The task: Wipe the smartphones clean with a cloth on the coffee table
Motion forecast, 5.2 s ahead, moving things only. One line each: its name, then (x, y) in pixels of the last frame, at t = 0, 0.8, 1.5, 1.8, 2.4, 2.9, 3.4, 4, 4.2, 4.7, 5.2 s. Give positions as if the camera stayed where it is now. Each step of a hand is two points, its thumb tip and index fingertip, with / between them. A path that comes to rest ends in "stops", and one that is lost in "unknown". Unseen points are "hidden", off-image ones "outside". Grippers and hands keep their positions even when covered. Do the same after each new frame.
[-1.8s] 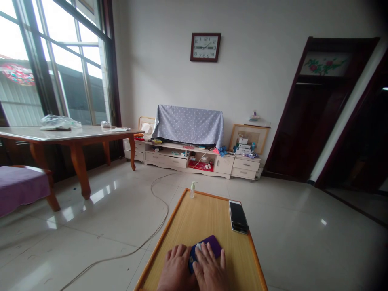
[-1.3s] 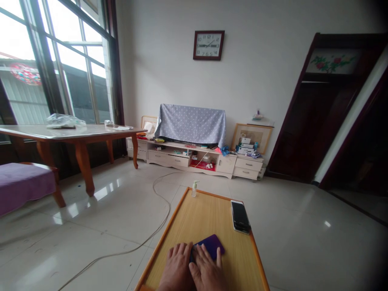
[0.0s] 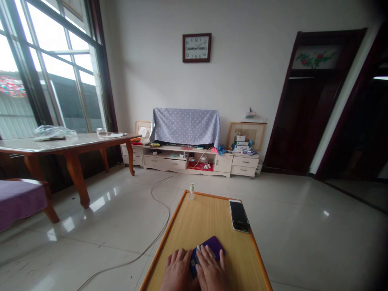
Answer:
small white cloth: (200, 251) (218, 248) (210, 257) (215, 255) (207, 258) (205, 258) (209, 254) (216, 252) (216, 251) (212, 250) (212, 245)
left hand: (197, 270)/(195, 254) (199, 276)/(196, 251) (201, 274)/(197, 251) (201, 273)/(196, 250) (201, 272)/(196, 251) (201, 275)/(198, 251) (202, 277)/(199, 251) (199, 275)/(198, 248) stops
right hand: (198, 265)/(195, 251) (217, 259)/(213, 244) (211, 272)/(206, 257) (214, 268)/(211, 252) (205, 275)/(201, 259) (205, 278)/(201, 260) (208, 269)/(204, 254) (211, 263)/(210, 249) (212, 262)/(211, 250) (209, 261)/(206, 250) (207, 254)/(206, 244)

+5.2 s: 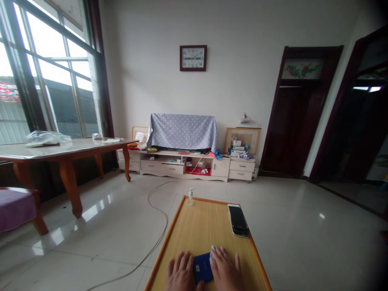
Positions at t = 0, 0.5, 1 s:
right hand: (209, 261)/(207, 251) (206, 258)/(204, 251) (210, 252)/(208, 246)

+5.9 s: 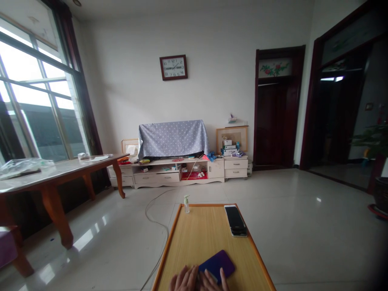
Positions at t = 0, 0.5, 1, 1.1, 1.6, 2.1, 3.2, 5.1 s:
small white cloth: hidden hidden (198, 271) (198, 269) (202, 265) (207, 254) (214, 260) hidden

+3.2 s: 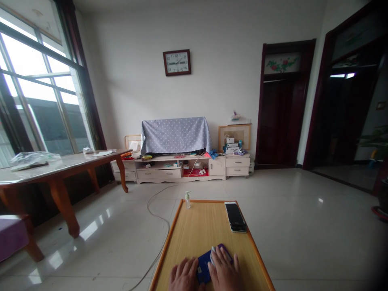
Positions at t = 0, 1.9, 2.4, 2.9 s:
small white cloth: (213, 253) hidden hidden (212, 269)

